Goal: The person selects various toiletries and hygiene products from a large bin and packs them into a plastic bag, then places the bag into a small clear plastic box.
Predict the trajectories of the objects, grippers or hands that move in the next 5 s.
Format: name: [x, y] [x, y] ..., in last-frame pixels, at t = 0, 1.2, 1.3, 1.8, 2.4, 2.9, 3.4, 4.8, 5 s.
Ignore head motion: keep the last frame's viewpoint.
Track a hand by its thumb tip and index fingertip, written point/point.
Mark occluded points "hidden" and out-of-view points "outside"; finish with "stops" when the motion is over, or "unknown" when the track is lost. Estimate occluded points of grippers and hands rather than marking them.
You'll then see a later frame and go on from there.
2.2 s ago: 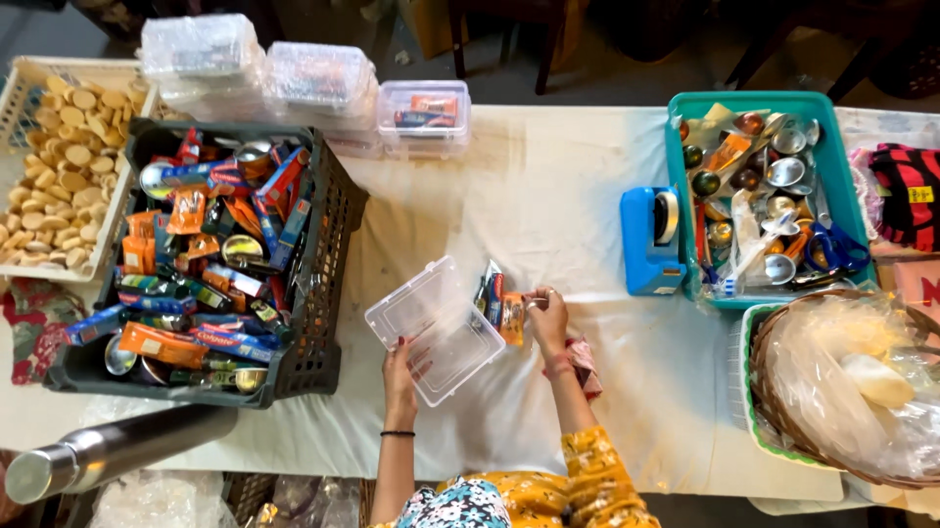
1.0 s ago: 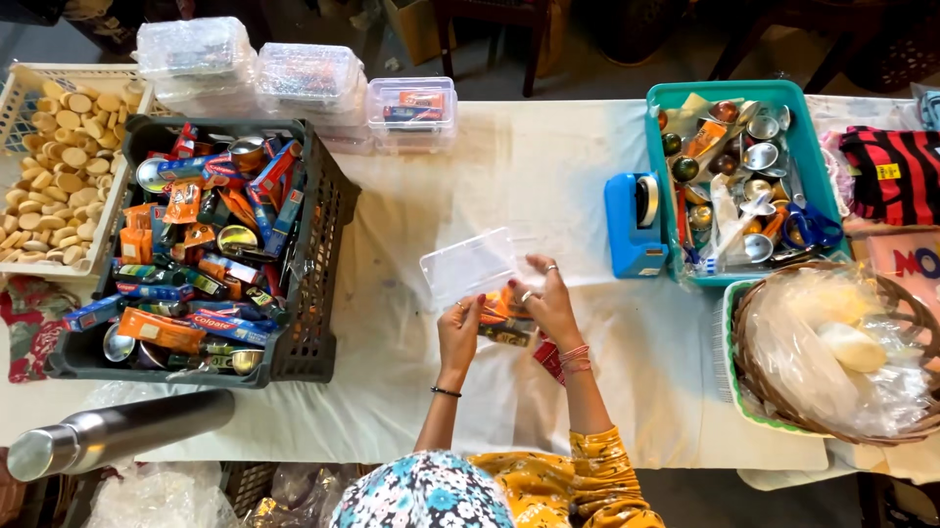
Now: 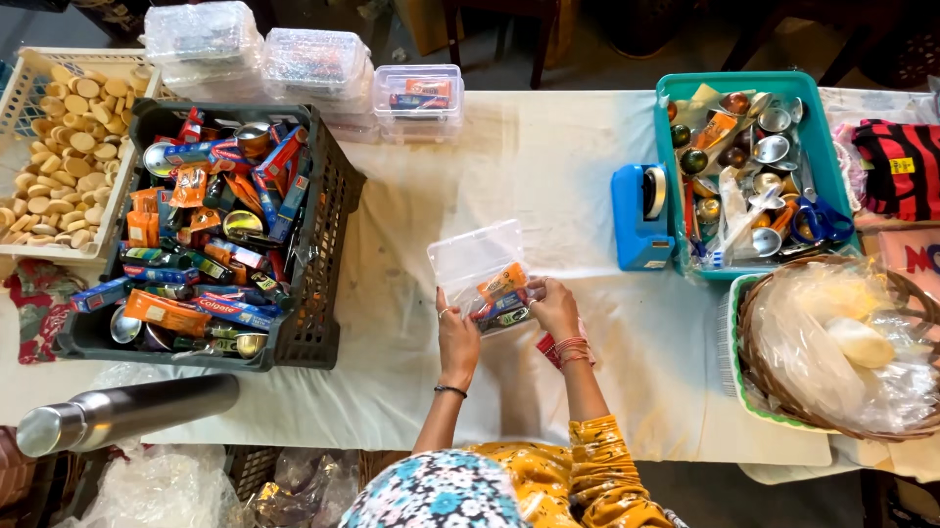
clear plastic box with hinged lid: [485, 282] [480, 277] [486, 281] [497, 300] [485, 303] [486, 293] [488, 141] [417, 82] [417, 82]
bundle of small toiletries: [499, 299] [503, 294] [504, 297] [496, 308] [489, 303] [493, 298] [496, 150] [421, 83] [421, 83]
left hand: [465, 315]/[434, 290] [492, 309]/[487, 282] [486, 282]/[475, 253] [473, 267]/[468, 260] [478, 333]/[440, 311] [478, 332]/[437, 309] [491, 336]/[448, 307] [493, 331]/[459, 301] [384, 247]/[378, 235]
right hand: [529, 299]/[531, 286] [524, 297]/[524, 279] [542, 287]/[542, 276] [574, 283]/[561, 279] [530, 298]/[531, 287] [534, 311]/[533, 285] [544, 185]/[543, 174] [558, 336]/[565, 309] [559, 345]/[566, 320]

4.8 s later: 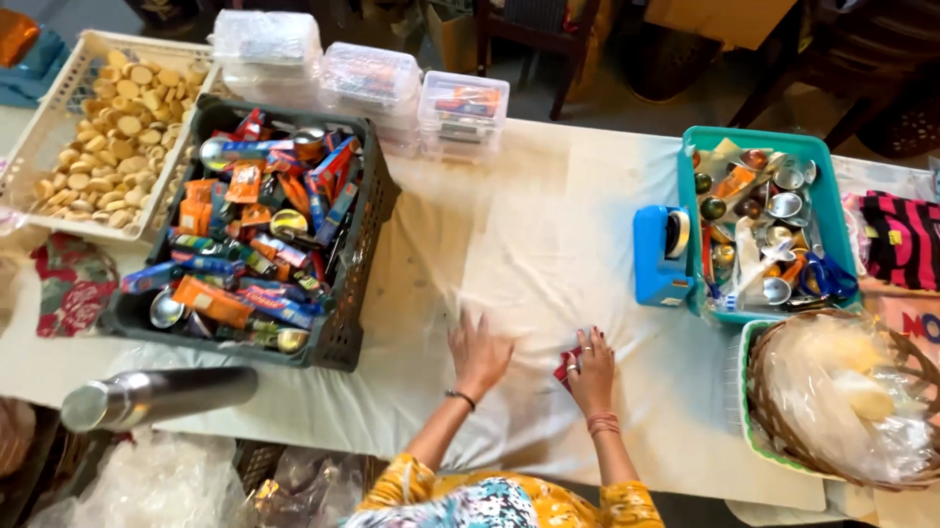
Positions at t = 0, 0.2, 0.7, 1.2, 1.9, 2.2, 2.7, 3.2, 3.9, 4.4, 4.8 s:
small blue and red toothpaste carton: [338, 210] [338, 210] [318, 198] [525, 306] [546, 306] stops
small blue and red toothpaste carton: hidden hidden hidden hidden hidden [298, 232] [261, 215] [405, 266] [484, 319] stops
small orange tube: [244, 182] [244, 182] [244, 182] [244, 182] [244, 182] [244, 182] [240, 178] [447, 274] [504, 315] stops
left hand: [511, 345]/[481, 312] [421, 253]/[416, 240] [316, 224]/[305, 211] [518, 327]/[511, 307] [289, 265]/[302, 237] [294, 242]/[293, 231] [259, 223]/[242, 211] [422, 266]/[415, 273] unknown
right hand: [571, 356]/[580, 330] [571, 365]/[580, 341] [571, 369]/[581, 346] [567, 375]/[577, 348] [566, 377]/[577, 352] [570, 375]/[580, 351] [571, 373]/[580, 347] [573, 371]/[583, 347] [579, 372]/[588, 348] [579, 370]/[589, 345] [527, 344]/[545, 315]

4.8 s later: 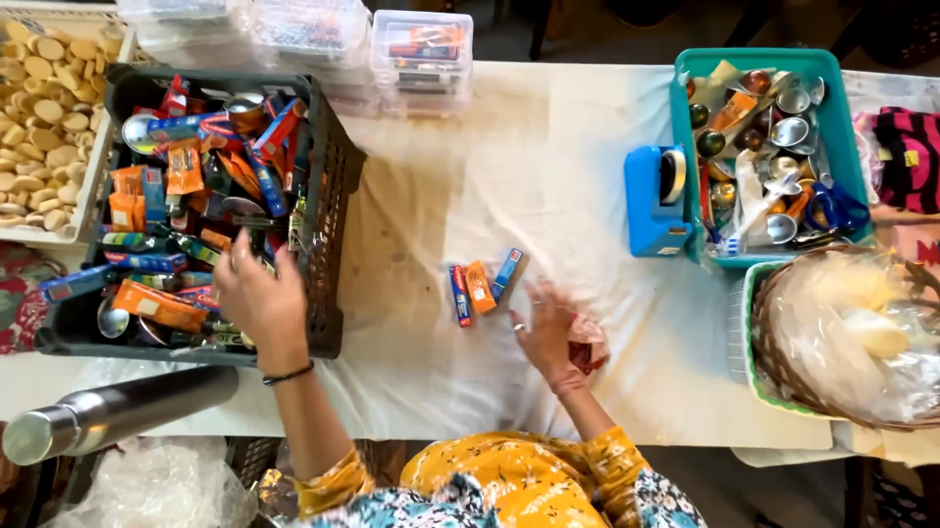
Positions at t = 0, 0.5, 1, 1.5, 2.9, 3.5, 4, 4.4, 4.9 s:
red patterned cloth: [586, 346] [586, 346] [586, 346] [586, 346] [546, 256] [546, 259] [535, 233] [564, 241] [544, 254]
small blue and red toothpaste carton: [460, 293] [458, 303] [544, 284] [393, 233] [274, 266] stops
small orange tube: [479, 287] [485, 291] [490, 307] [495, 324] stops
small dark green bottle: [274, 272] [270, 270] [505, 277] [512, 285] [508, 279] [520, 274] [531, 237] [534, 264] [530, 267]
left hand: [288, 249]/[249, 232] [285, 275]/[259, 267] [506, 294]/[500, 270] [401, 240]/[384, 226] [511, 277]/[493, 254] [507, 261]/[525, 254] [509, 262]/[518, 248] [526, 268]/[515, 255] [515, 269]/[509, 250]
right hand: [513, 316]/[529, 285] [482, 323]/[476, 303] [531, 312]/[528, 296] [535, 325]/[533, 312] [553, 253]/[554, 243] [527, 266]/[523, 234] [539, 242]/[536, 225] [560, 241]/[549, 220] [555, 251]/[529, 244]

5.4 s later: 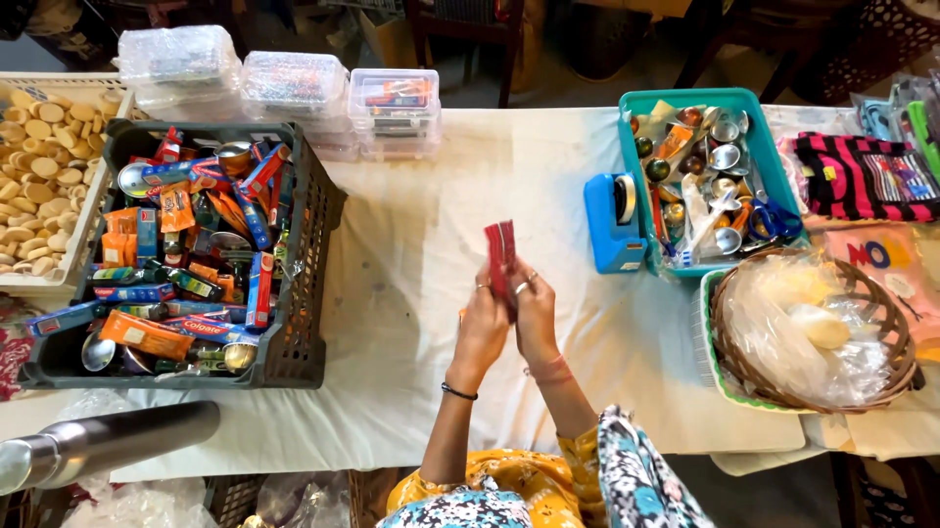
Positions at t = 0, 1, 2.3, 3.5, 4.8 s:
red patterned cloth: [501, 258] [499, 256] [504, 247] [498, 234] [515, 246]
small dark green bottle: [499, 286] [477, 299] [484, 293] [487, 291] [494, 309]
left hand: [497, 293]/[487, 258] [494, 298]/[473, 282] [482, 285]/[466, 286] [493, 293]/[490, 278] [487, 284]/[484, 279]
right hand: [517, 272]/[503, 261] [519, 253]/[498, 250] [518, 247]/[511, 259] [517, 233]/[504, 237] [539, 239]/[521, 238]

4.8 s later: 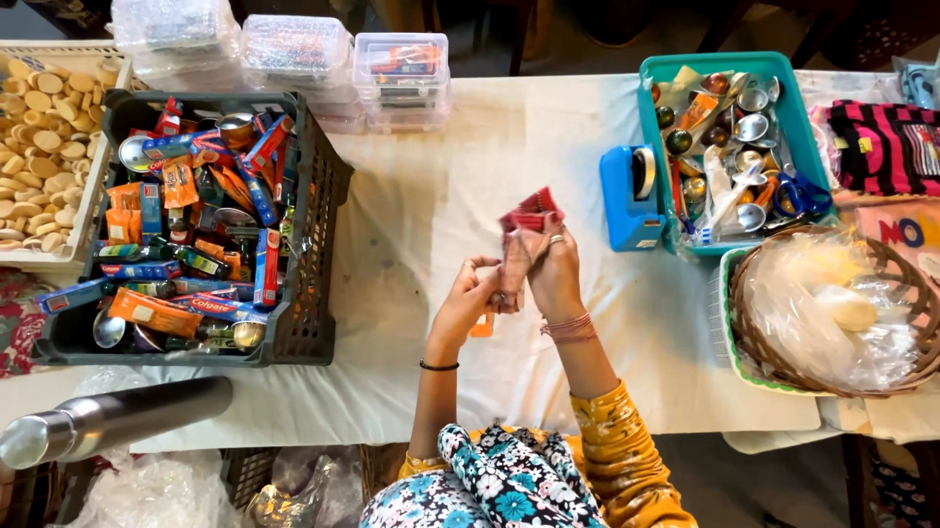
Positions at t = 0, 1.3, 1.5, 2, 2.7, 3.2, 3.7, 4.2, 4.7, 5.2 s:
red patterned cloth: [526, 230] [524, 229] [525, 225] [489, 252] [516, 237] [501, 244] [541, 233] [550, 230] [493, 269] [557, 287]
small dark green bottle: [502, 293] [516, 262] [517, 278] [492, 214] [519, 278] [529, 228] [511, 259] [528, 273] [493, 239] [441, 281]
left hand: [496, 268]/[492, 263] [511, 263]/[513, 276] [504, 270]/[509, 284] [489, 265]/[495, 282] [525, 289]/[515, 292] [497, 260]/[496, 307] [498, 269]/[497, 244] [525, 287]/[515, 283] [490, 265]/[492, 282] [496, 292]/[463, 265]
right hand: [551, 222]/[533, 222] [545, 236]/[527, 235] [542, 230]/[529, 233] [505, 250]/[498, 243] [542, 236]/[533, 230] [514, 257]/[495, 254] [557, 235]/[544, 244] [565, 225]/[547, 221] [509, 272]/[496, 267] [581, 284]/[572, 276]

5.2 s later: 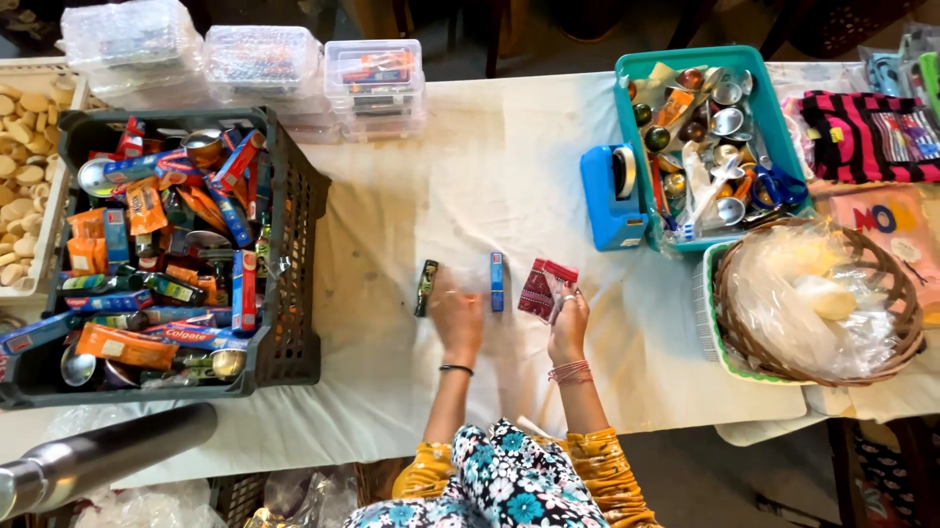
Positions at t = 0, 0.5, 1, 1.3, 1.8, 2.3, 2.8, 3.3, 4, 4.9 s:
red patterned cloth: [545, 289] [527, 277] [534, 243] [528, 249] [546, 251] [499, 288] [554, 258] [545, 243] [506, 278] [560, 287]
small blue and red toothpaste carton: [496, 282] [534, 263] [522, 279] [523, 260] [529, 283] [464, 267] [518, 290] [521, 291] [482, 249] [415, 275]
left hand: [483, 296]/[448, 271] [518, 297]/[515, 277] [523, 300]/[514, 273] [512, 287]/[498, 278] [514, 295]/[504, 282] [468, 271]/[450, 245] [508, 305]/[497, 294] [518, 301]/[517, 312] [480, 266]/[455, 240] [448, 289]/[409, 271]
right hand: [568, 285]/[559, 277] [541, 278]/[531, 265] [541, 238]/[536, 235] [543, 249]/[522, 245] [550, 248]/[534, 257] [520, 287]/[503, 277] [570, 243]/[555, 248] [562, 233]/[539, 239] [523, 274]/[513, 287] [584, 280]/[546, 278]

